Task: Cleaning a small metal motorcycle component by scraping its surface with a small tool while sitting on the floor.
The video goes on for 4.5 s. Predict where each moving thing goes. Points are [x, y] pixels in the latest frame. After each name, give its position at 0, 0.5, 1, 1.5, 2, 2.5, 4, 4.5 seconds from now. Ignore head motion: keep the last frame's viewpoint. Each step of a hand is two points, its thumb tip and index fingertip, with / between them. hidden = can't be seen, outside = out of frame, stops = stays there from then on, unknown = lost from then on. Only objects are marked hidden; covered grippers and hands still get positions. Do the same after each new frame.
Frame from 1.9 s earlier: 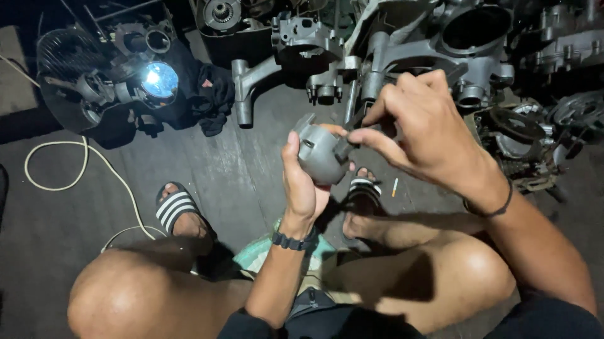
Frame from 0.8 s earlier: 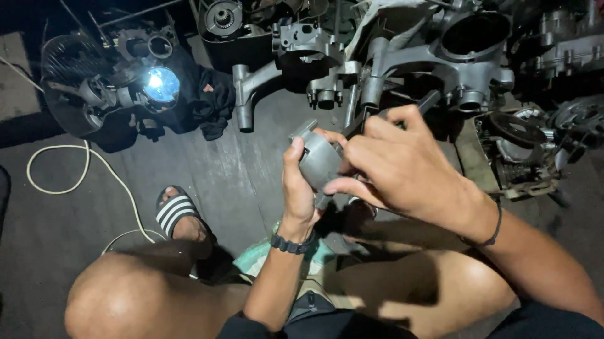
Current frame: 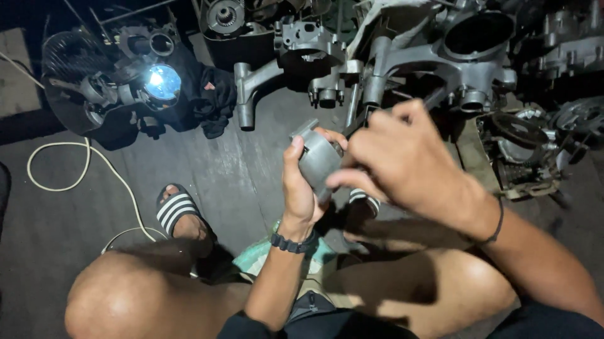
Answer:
grey metal dome-shaped cover: [317, 158] [317, 158] [319, 159] [318, 162] [304, 156] [302, 155] [304, 160] [306, 159]
small dark wire brush: [360, 167] [360, 168] [359, 172] [363, 170] [364, 154] [349, 178] [350, 160] [350, 169]
left hand: [295, 140]/[327, 140] [295, 141]/[327, 137] [297, 143]/[330, 138] [297, 142]/[330, 145] [273, 140]/[311, 133] [269, 144]/[303, 133] [281, 150]/[311, 138] [281, 151]/[312, 142]
right hand: [326, 180]/[354, 164] [325, 182]/[355, 166] [324, 182]/[352, 166] [328, 189]/[361, 162] [352, 164]/[361, 144] [338, 187]/[354, 183] [345, 164]/[359, 157] [343, 177]/[360, 171]

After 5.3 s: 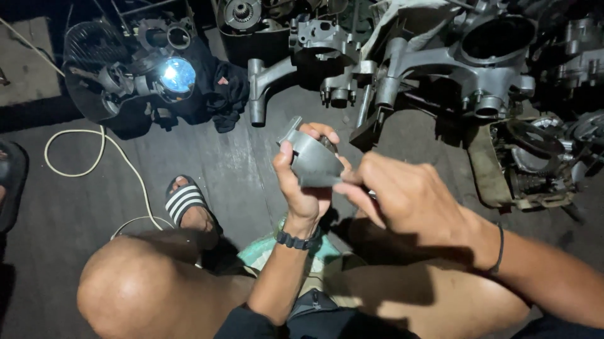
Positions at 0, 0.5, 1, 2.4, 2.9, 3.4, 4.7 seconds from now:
grey metal dome-shaped cover: [311, 156] [309, 155] [314, 156] [321, 157] [314, 155] [328, 160] [338, 176]
small dark wire brush: [357, 185] [355, 182] [357, 172] [358, 170] [370, 170] [371, 138] [381, 136]
left hand: [284, 145]/[316, 137] [277, 143]/[312, 133] [287, 148]/[321, 137] [304, 147]/[330, 139] [290, 146]/[322, 136] [307, 138]/[344, 138] [330, 149]/[356, 153]
right hand: [345, 188]/[363, 186] [344, 185]/[367, 184] [346, 178]/[367, 173] [354, 176]/[371, 172] [367, 179]/[388, 173] [364, 141]/[373, 135] [369, 166]/[389, 126]

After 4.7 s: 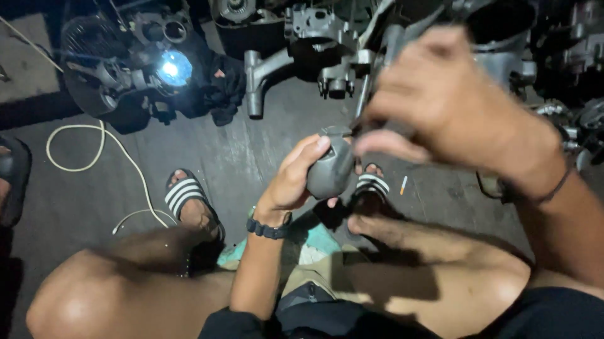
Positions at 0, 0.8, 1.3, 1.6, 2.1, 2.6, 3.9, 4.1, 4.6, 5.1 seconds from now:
grey metal dome-shaped cover: [330, 168] [328, 175] [320, 165] [319, 165] [315, 161] [314, 157] [299, 143] [298, 141] [296, 143] [284, 141]
small dark wire brush: [371, 124] [374, 127] [365, 127] [368, 125] [361, 133] [353, 144] [340, 157] [348, 141] [345, 150] [353, 135]
left hand: [322, 139]/[349, 144] [324, 149]/[350, 144] [310, 135]/[339, 141] [310, 137]/[338, 142] [302, 132]/[336, 143] [297, 128]/[331, 127] [272, 119]/[308, 115] [268, 118]/[303, 114] [263, 124]/[297, 116] [252, 125]/[285, 113]
right hand: [358, 156]/[380, 114] [357, 140]/[382, 116] [343, 150]/[366, 114] [348, 142]/[376, 112] [337, 160]/[369, 118] [332, 167]/[364, 131] [314, 165]/[340, 136] [321, 160]/[358, 130] [321, 174]/[350, 146] [365, 137]/[351, 125]

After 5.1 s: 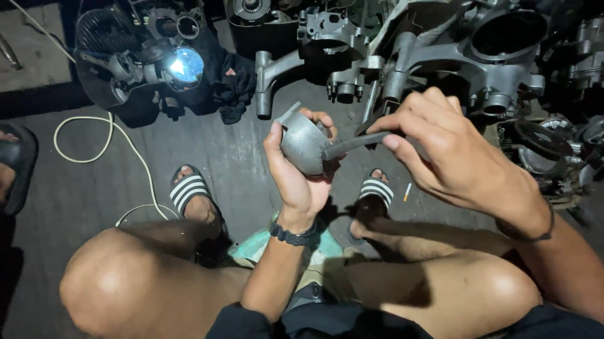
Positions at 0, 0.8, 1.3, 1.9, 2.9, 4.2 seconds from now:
grey metal dome-shaped cover: [304, 142] [306, 145] [305, 145] [315, 150] stops
small dark wire brush: [377, 138] [382, 132] [381, 129] [375, 151] [387, 135] [390, 124]
left hand: [274, 125]/[307, 114] [272, 132]/[303, 114] [271, 134]/[305, 114] [281, 135]/[317, 118] [288, 138]/[328, 128] [293, 138]/[328, 131]
right hand: [389, 141]/[375, 129] [386, 144]/[393, 121] [382, 141]/[404, 113] [367, 167]/[395, 136] [367, 141]/[409, 115] [373, 129]/[419, 104]

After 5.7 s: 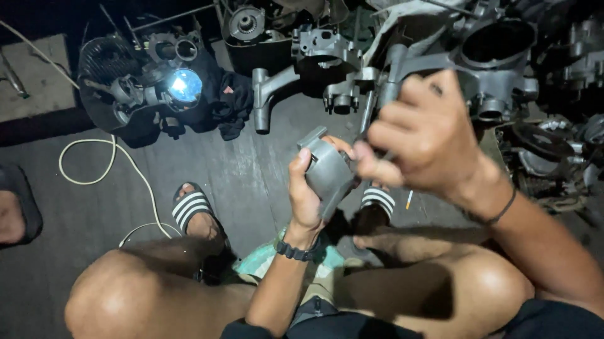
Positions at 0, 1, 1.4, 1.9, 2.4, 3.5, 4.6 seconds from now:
grey metal dome-shaped cover: [326, 165] [325, 167] [328, 166] [331, 168] [335, 171] [343, 176] [339, 176]
small dark wire brush: [368, 156] [365, 167] [392, 145] [381, 156] [376, 163] [385, 167] [382, 168]
left hand: [302, 152]/[347, 156] [300, 147]/[337, 149] [306, 145]/[342, 145] [310, 146]/[351, 156] [318, 152]/[350, 158] [334, 157]/[357, 156] [325, 153]/[352, 159]
right hand: [357, 138]/[392, 146] [351, 156]/[386, 162] [383, 113]/[422, 122] [373, 126]/[409, 137] [354, 142]/[395, 150] [359, 138]/[399, 150] [365, 146]/[401, 155]

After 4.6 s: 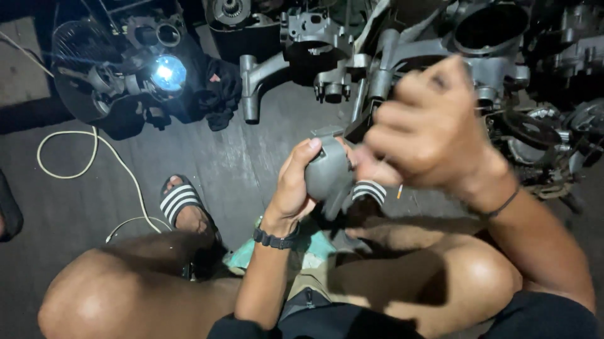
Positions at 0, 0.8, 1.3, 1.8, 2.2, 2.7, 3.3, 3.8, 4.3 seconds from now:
small dark wire brush: [372, 157] [389, 133] [390, 118] [377, 140] [388, 132] [388, 130] [381, 136] [382, 121] [364, 146]
left hand: [314, 143]/[341, 149] [318, 144]/[344, 142] [328, 151]/[353, 152] [326, 148]/[349, 149] [325, 146]/[349, 151] [315, 137]/[344, 143] [308, 135]/[341, 138] [306, 132]/[337, 134] [307, 134]/[337, 133]
right hand: [354, 135]/[391, 144] [385, 95]/[424, 117] [386, 90]/[427, 100] [364, 106]/[404, 127] [389, 92]/[427, 118] [382, 90]/[420, 103] [375, 98]/[410, 115] [375, 85]/[417, 101] [339, 129]/[381, 131]

